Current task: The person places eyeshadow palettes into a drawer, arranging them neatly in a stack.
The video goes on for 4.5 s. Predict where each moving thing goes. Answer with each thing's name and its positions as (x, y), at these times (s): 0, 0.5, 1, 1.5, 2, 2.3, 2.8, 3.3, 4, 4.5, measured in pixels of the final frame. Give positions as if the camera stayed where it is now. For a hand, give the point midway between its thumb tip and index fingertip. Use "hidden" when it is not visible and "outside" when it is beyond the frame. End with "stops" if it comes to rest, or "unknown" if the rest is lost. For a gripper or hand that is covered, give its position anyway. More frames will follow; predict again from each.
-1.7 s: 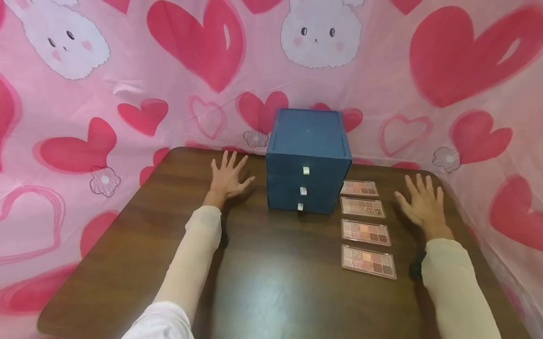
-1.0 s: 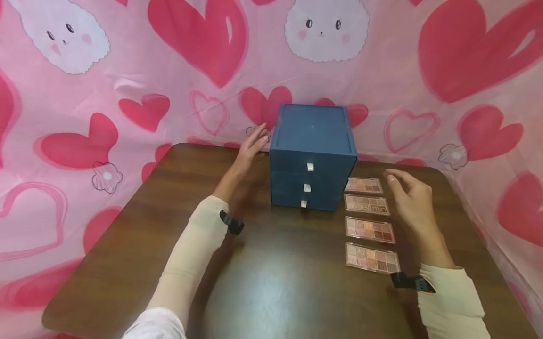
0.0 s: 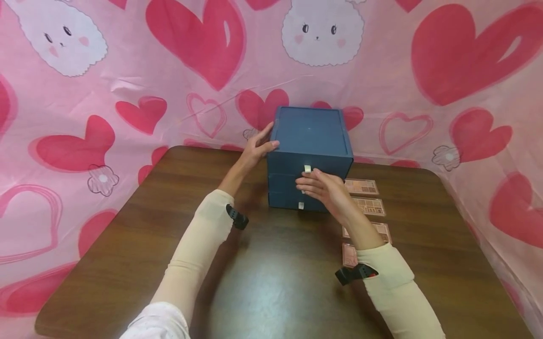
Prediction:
blue plastic drawer with white tab: (310, 166) (309, 166) (309, 166) (309, 169) (309, 172) (310, 175) (310, 177) (310, 182) (309, 187) (309, 188)
right hand: (308, 172) (301, 169) (303, 173) (303, 176) (303, 184) (303, 188) (303, 195) (301, 208) (297, 220) (308, 224)

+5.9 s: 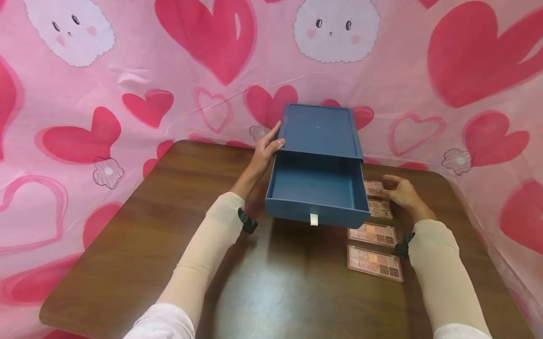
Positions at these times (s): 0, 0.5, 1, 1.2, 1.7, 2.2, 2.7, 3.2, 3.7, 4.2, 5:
pink eyeshadow palette: (373, 189) (374, 190) (373, 190) (373, 189) (374, 186) (377, 179) (382, 177) (387, 172) (396, 165) (398, 162) (358, 165)
right hand: (383, 184) (378, 189) (378, 190) (379, 190) (382, 187) (387, 182) (394, 180) (404, 176) (417, 169) (421, 168) (378, 170)

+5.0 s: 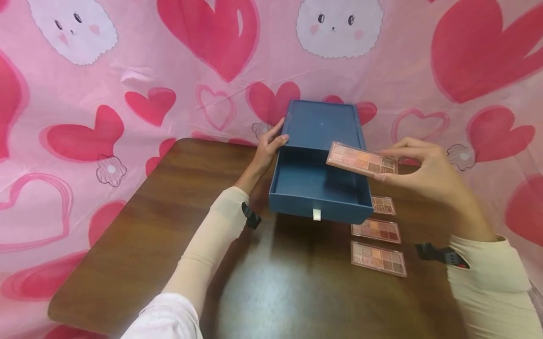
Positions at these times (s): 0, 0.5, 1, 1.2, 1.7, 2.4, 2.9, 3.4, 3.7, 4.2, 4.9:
pink eyeshadow palette: (361, 161) (335, 169) (317, 176) (311, 179) (303, 185) stops
right hand: (381, 167) (352, 174) (333, 179) (325, 182) (318, 188) (326, 180) (380, 166) (406, 175) (400, 186) (393, 198) (383, 205)

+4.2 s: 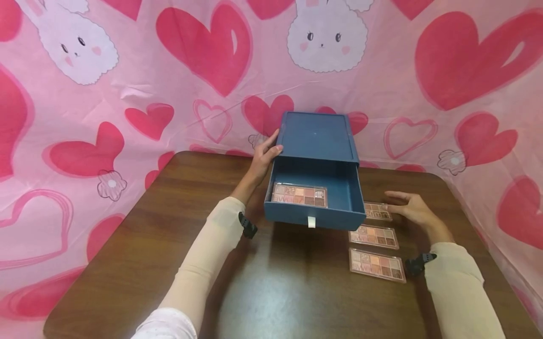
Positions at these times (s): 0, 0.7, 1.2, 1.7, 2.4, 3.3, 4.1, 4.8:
beige eyeshadow palette with lettering: (377, 212) (375, 212) (376, 213) (376, 213) (377, 205) (380, 193) (385, 187) (397, 181)
right hand: (387, 203) (378, 210) (378, 213) (379, 214) (386, 207) (394, 196) (402, 191) (417, 186)

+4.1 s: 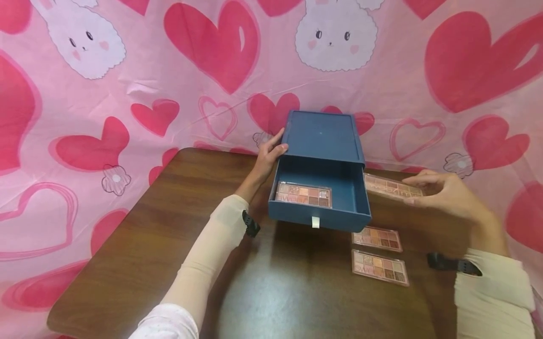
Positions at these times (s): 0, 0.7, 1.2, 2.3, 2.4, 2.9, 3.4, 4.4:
beige eyeshadow palette with lettering: (393, 188) (406, 182) (375, 178) (319, 183) (315, 184) (306, 188) stops
right hand: (409, 193) (425, 188) (392, 182) (331, 186) (327, 187) (317, 191) (316, 193) (373, 184)

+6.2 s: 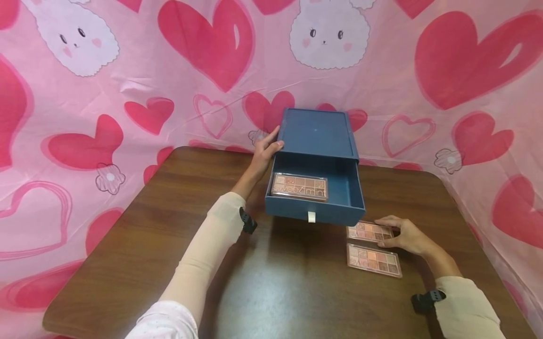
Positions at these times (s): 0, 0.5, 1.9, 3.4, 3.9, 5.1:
coral eyeshadow palette: (371, 233) (371, 233) (388, 213) (387, 179) (356, 177) (311, 180)
right hand: (379, 236) (379, 236) (396, 216) (399, 182) (366, 180) (316, 182)

